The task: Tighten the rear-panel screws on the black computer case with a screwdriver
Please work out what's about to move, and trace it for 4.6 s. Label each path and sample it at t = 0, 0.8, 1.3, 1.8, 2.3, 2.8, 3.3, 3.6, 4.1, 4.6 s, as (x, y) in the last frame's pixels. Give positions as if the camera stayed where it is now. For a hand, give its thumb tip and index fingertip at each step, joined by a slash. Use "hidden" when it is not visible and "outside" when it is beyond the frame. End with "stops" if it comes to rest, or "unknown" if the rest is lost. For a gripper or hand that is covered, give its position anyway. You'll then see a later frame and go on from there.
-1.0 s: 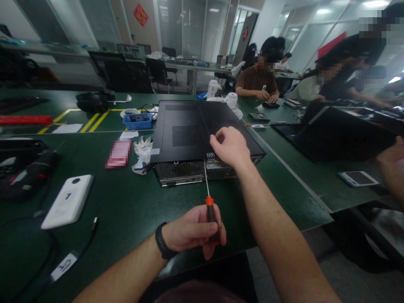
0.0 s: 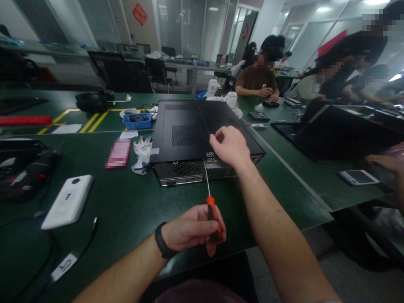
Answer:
orange and black screwdriver: (211, 202) (209, 202) (209, 202) (211, 202) (220, 200) (220, 199) (223, 197) stops
left hand: (216, 226)/(221, 227) (211, 227)/(219, 229) (212, 227)/(219, 229) (215, 218)/(218, 226) (214, 194)/(209, 198) (200, 166)/(201, 156) stops
right hand: (211, 136)/(216, 142) (212, 136)/(217, 142) (237, 158)/(232, 151) (214, 233)/(211, 221) (233, 226)/(221, 210) (222, 224)/(224, 203) (232, 219)/(234, 201) stops

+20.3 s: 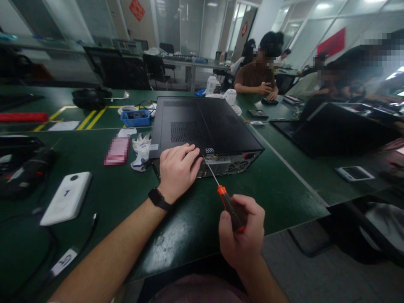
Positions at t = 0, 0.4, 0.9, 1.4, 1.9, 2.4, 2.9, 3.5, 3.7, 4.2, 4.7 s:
right hand: (226, 212)/(235, 197) (231, 208)/(233, 196) (232, 207)/(235, 198) (229, 210)/(233, 200) (227, 213)/(234, 199) (228, 211)/(235, 197) (231, 210)/(233, 197) (232, 211)/(235, 200) (234, 212)/(237, 198) (234, 212)/(237, 198) (231, 211)/(236, 197)

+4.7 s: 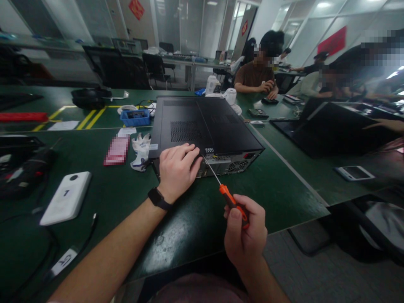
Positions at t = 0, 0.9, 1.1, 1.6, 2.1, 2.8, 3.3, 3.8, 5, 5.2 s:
right hand: (231, 211)/(236, 196) (231, 209)/(233, 196) (230, 212)/(234, 196) (232, 211)/(232, 198) (228, 210)/(229, 197) (231, 208)/(231, 196) (232, 206)/(231, 195) (228, 209)/(228, 197) stops

